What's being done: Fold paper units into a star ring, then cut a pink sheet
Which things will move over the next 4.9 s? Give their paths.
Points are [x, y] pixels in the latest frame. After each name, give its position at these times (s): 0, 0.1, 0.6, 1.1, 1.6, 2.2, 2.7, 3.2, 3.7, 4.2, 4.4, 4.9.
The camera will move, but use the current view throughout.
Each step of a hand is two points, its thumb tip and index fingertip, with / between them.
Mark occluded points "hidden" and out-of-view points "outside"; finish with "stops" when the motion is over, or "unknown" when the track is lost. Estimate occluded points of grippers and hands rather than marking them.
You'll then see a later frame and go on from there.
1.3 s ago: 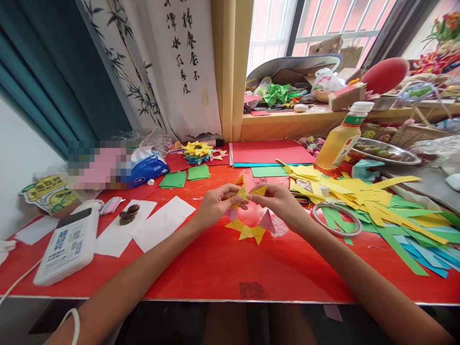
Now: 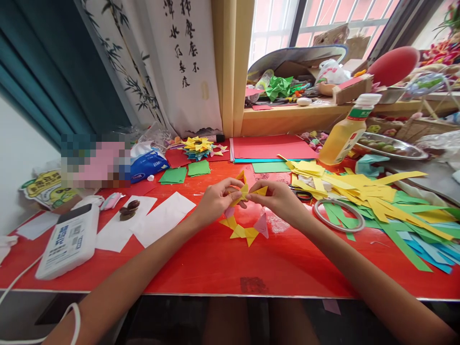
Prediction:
yellow and pink paper star ring: [245, 211] [244, 211] [244, 208] [245, 208] [243, 209] [243, 210] [246, 208] [249, 205] [250, 198] [246, 186] [240, 178] [244, 165]
left hand: [244, 192]/[243, 190] [244, 190]/[243, 188] [243, 189]/[242, 187] [243, 190]/[243, 187] [242, 189]/[242, 188] [242, 190]/[242, 188] [242, 189]/[241, 187] [244, 192]/[244, 187] [244, 191]/[241, 185] [239, 188]/[241, 185] [235, 190]/[240, 190] [221, 171]/[217, 164]
right hand: [249, 196]/[251, 199] [249, 194]/[250, 198] [252, 193]/[248, 197] [250, 192]/[248, 197] [249, 194]/[246, 197] [248, 195]/[242, 188] [251, 192]/[249, 198] [252, 191]/[252, 189] [255, 190]/[252, 191] [255, 187]/[254, 172] [262, 176]/[256, 173] [262, 179]/[260, 168]

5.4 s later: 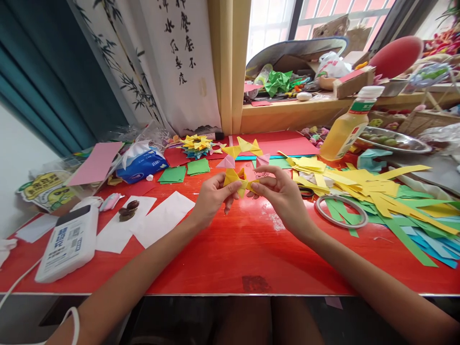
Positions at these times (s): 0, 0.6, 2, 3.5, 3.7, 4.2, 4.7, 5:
yellow and pink paper star ring: [242, 165] [242, 165] [245, 207] [243, 203] [244, 200] [248, 192] [251, 191] [252, 192]
left hand: [241, 181]/[237, 185] [245, 186]/[240, 192] [242, 190]/[241, 189] [238, 189]/[237, 186] [238, 187]/[239, 182] [237, 181]/[239, 181] [237, 183]/[241, 182] [238, 187]/[242, 185]
right hand: [254, 184]/[256, 172] [255, 184]/[255, 175] [251, 186]/[248, 192] [251, 186]/[247, 181] [253, 182]/[249, 184] [263, 181]/[255, 182] [266, 189]/[254, 191] [266, 194]/[254, 197]

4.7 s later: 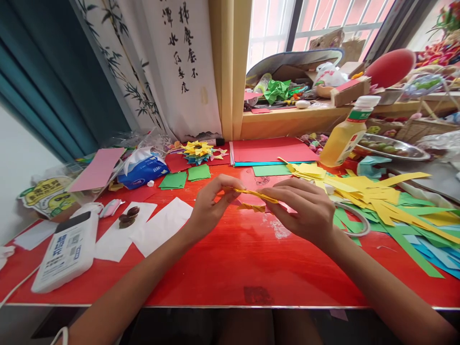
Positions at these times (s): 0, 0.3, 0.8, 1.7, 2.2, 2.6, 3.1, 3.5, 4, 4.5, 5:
left hand: [239, 191]/[244, 191] [241, 195]/[244, 194] [238, 199]/[243, 197] [239, 200]/[243, 198] [239, 200]/[244, 198] [241, 199]/[243, 194] [244, 199]/[246, 194] [244, 199]/[250, 190] [243, 198]/[249, 188] [246, 199]/[248, 190] [247, 200]/[247, 188]
right hand: [268, 198]/[256, 200] [268, 203]/[256, 206] [270, 203]/[261, 204] [270, 209]/[259, 211] [270, 207]/[255, 207] [268, 200]/[257, 200] [266, 194]/[262, 201] [267, 194]/[263, 199] [266, 196]/[263, 204] [267, 194]/[263, 197] [265, 198]/[260, 200]

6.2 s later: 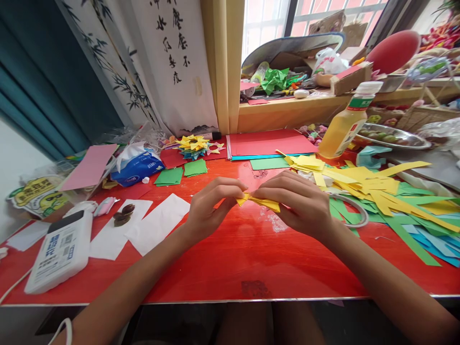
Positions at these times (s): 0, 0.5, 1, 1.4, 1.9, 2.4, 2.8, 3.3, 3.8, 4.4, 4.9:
yellow and pink paper star ring: [254, 200] [254, 201] [255, 201] [255, 202] [256, 204] [250, 203] [250, 211] [246, 214] stops
left hand: [238, 200]/[245, 198] [238, 201]/[246, 200] [239, 202]/[245, 199] [238, 201]/[246, 200] [239, 202]/[248, 198] [244, 196]/[247, 194] [245, 194]/[248, 197] [244, 196]/[247, 198] [244, 198]/[248, 201] [243, 191]/[247, 195] [244, 192]/[247, 195]
right hand: [266, 197]/[253, 200] [271, 194]/[255, 198] [269, 197]/[251, 197] [269, 199]/[248, 198] [263, 198]/[250, 202] [247, 197]/[252, 197] [255, 193]/[252, 197] [252, 198]/[250, 201] [248, 203]/[249, 202] [253, 194]/[245, 197] [254, 194]/[249, 195]

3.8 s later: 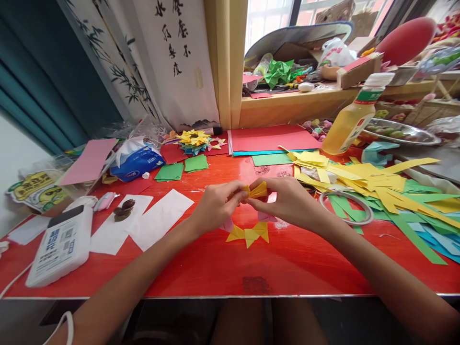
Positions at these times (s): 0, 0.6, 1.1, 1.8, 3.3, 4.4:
yellow and pink paper star ring: [247, 213] [247, 210] [247, 210] [249, 205] [255, 197] [258, 195]
left hand: [246, 194]/[250, 197] [245, 186]/[249, 190] [246, 187]/[249, 191] [245, 185]/[248, 189] [246, 190]/[245, 186] [242, 195]/[241, 184]
right hand: [251, 199]/[251, 198] [256, 189]/[248, 193] [257, 190]/[251, 191] [252, 187]/[252, 184] [262, 189]/[252, 190] [269, 190]/[250, 191]

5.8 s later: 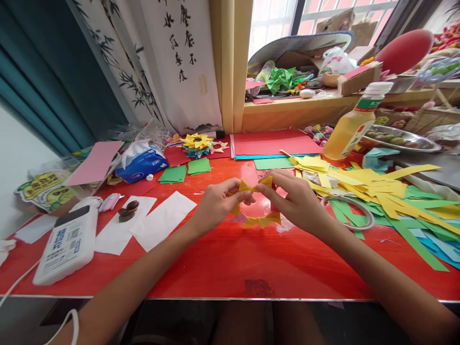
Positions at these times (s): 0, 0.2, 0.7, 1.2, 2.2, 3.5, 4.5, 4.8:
yellow and pink paper star ring: [257, 201] [258, 200] [256, 198] [254, 209] [255, 187] [256, 190] stops
left hand: [252, 192]/[252, 197] [252, 191]/[254, 188] [254, 194]/[253, 184] [248, 186]/[250, 175] [241, 183]/[242, 177] [242, 185]/[244, 181] stops
right hand: [258, 187]/[265, 197] [260, 185]/[263, 195] [259, 189]/[254, 192] [256, 188]/[257, 198] [268, 183]/[258, 177] [268, 191]/[256, 186] stops

